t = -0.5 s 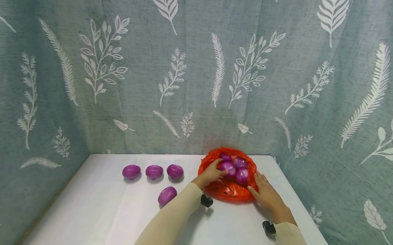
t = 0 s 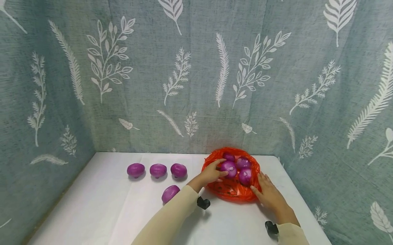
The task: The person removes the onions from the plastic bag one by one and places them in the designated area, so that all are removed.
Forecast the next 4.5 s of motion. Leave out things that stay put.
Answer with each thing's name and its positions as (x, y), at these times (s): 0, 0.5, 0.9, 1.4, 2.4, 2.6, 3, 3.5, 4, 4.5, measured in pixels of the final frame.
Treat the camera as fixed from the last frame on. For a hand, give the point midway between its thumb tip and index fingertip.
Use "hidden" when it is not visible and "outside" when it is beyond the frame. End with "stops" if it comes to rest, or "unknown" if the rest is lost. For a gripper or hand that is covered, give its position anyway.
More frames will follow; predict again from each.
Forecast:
large purple onion: (228, 169) (223, 172) (217, 172) (206, 172) (178, 169) (171, 171) (160, 176) (151, 182) (148, 188) (150, 191)
left hand: (222, 165) (217, 168) (211, 168) (199, 168) (170, 166) (163, 168) (153, 174) (143, 180) (140, 185) (143, 188)

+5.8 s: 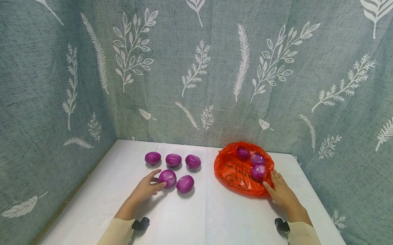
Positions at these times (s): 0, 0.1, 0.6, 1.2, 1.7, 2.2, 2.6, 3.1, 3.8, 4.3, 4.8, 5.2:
left hand: (159, 175) (160, 174) (163, 175) (161, 176) (158, 176) (156, 167) (163, 167) (168, 165) (185, 157) (201, 154) (217, 155) (222, 157)

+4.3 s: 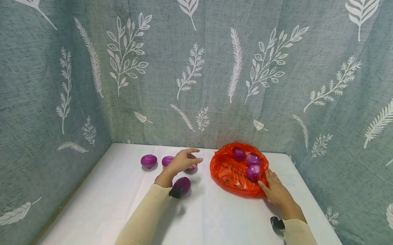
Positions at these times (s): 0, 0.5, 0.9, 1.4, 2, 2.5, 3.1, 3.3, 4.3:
left hand: (197, 155) (213, 156) (217, 157) (226, 161) (237, 167) (244, 166) (247, 169) stops

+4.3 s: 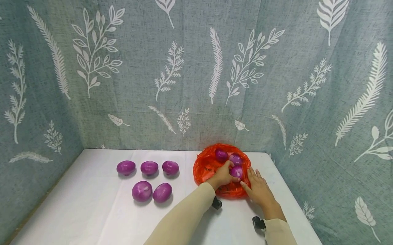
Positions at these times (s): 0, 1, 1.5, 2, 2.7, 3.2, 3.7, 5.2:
large purple onion: (236, 174) (229, 171) (222, 170) (215, 166) (198, 161) (187, 164) (171, 166) (132, 170)
left hand: (231, 171) (225, 169) (217, 167) (212, 164) (194, 159) (182, 161) (167, 163) (128, 167)

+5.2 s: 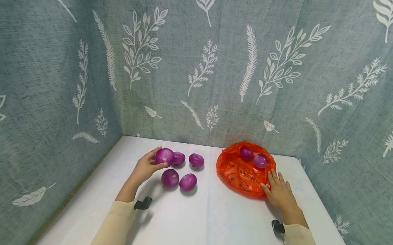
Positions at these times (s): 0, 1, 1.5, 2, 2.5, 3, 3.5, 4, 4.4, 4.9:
large purple onion: (164, 158) (154, 167) (150, 173) (151, 170) (150, 171) (148, 175) stops
left hand: (161, 155) (150, 164) (146, 169) (145, 167) (147, 167) (145, 171) (145, 172) (141, 168) (144, 162) (155, 154)

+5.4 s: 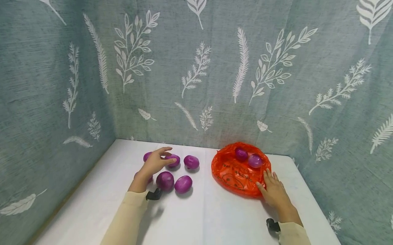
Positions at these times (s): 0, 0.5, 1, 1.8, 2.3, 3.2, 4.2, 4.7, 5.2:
left hand: (170, 154) (184, 151) (202, 153) (226, 155) (237, 156) (247, 161) (252, 164) (254, 164) (256, 165)

